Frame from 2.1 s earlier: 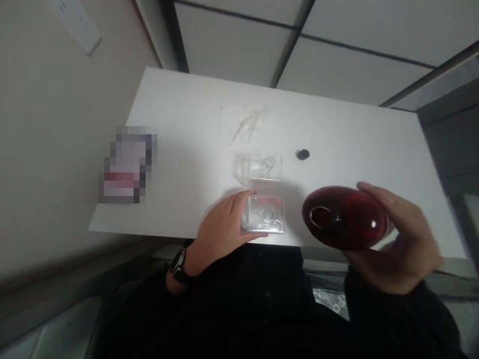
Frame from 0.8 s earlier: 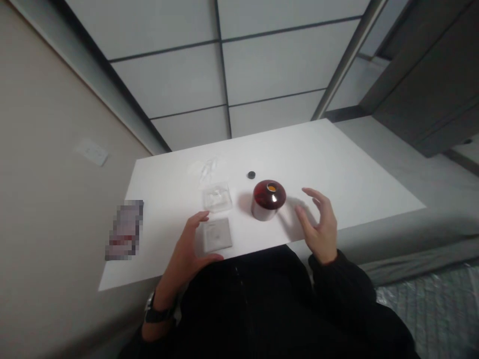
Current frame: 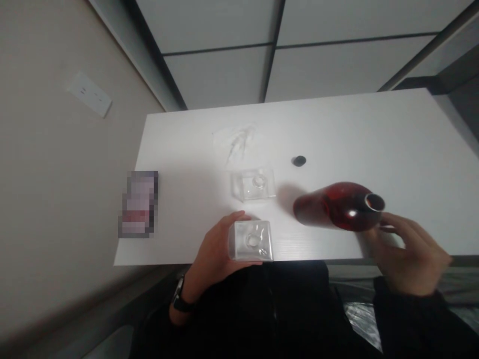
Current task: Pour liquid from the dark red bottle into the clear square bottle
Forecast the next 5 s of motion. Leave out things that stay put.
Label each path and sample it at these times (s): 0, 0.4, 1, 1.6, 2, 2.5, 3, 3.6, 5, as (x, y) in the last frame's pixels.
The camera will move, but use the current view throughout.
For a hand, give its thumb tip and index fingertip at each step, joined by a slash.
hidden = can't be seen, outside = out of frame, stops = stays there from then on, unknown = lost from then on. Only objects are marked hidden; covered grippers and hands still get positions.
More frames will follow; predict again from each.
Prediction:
clear square glass bottle: (251, 240) (250, 241) (252, 242) (252, 241) (252, 241) (255, 243) (215, 227) (215, 194) (212, 196)
clear square glass bottle: (253, 184) (253, 184) (253, 184) (253, 184) (253, 184) (253, 184) (253, 184) (253, 184) (272, 216)
crumpled white tissue: hidden (284, 243) (264, 236) (246, 218) (279, 233) (315, 264) (382, 223) (378, 191) (406, 203)
left hand: (257, 262)/(245, 217) (263, 263)/(248, 217) (262, 262)/(248, 218) (261, 261)/(246, 215) (263, 263)/(251, 217) (266, 256)/(270, 223) (230, 230)/(220, 198) (225, 204)/(227, 167) (273, 232)/(262, 190)
right hand: (370, 223)/(372, 214) (287, 252)/(278, 248) (270, 244)/(261, 238) (259, 225)/(247, 224) (286, 240)/(279, 233) (324, 261)/(316, 250) (386, 223)/(382, 214) (382, 188)/(388, 183) (314, 224)/(343, 191)

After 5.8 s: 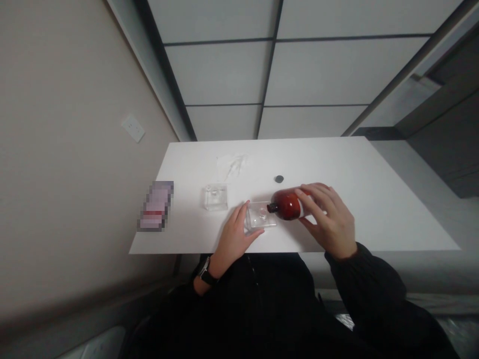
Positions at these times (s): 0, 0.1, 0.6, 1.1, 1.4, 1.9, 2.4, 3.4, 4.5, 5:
dark red bottle: (296, 203) (296, 203) (300, 200) (300, 200) (301, 199) (302, 198) (304, 197) (307, 194) (310, 192) (311, 191)
right hand: (301, 207)/(295, 189) (300, 207)/(294, 190) (301, 206)/(290, 191) (301, 205)/(289, 191) (302, 205)/(289, 191) (305, 205)/(288, 192) (305, 202)/(292, 189) (310, 199)/(294, 188) stops

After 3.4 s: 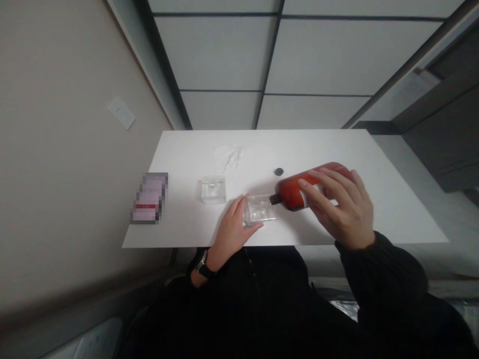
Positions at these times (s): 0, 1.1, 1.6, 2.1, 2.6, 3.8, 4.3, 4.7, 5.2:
dark red bottle: (313, 186) (317, 184) (318, 184) (319, 182) (319, 181) (314, 178) (311, 178) (306, 179) (297, 180)
right hand: (312, 192)/(300, 179) (317, 191)/(301, 179) (316, 191)/(303, 180) (318, 190)/(300, 179) (317, 189)/(296, 180) (318, 187)/(292, 179) (317, 186)/(286, 181) (314, 188)/(281, 184) (308, 188)/(274, 187)

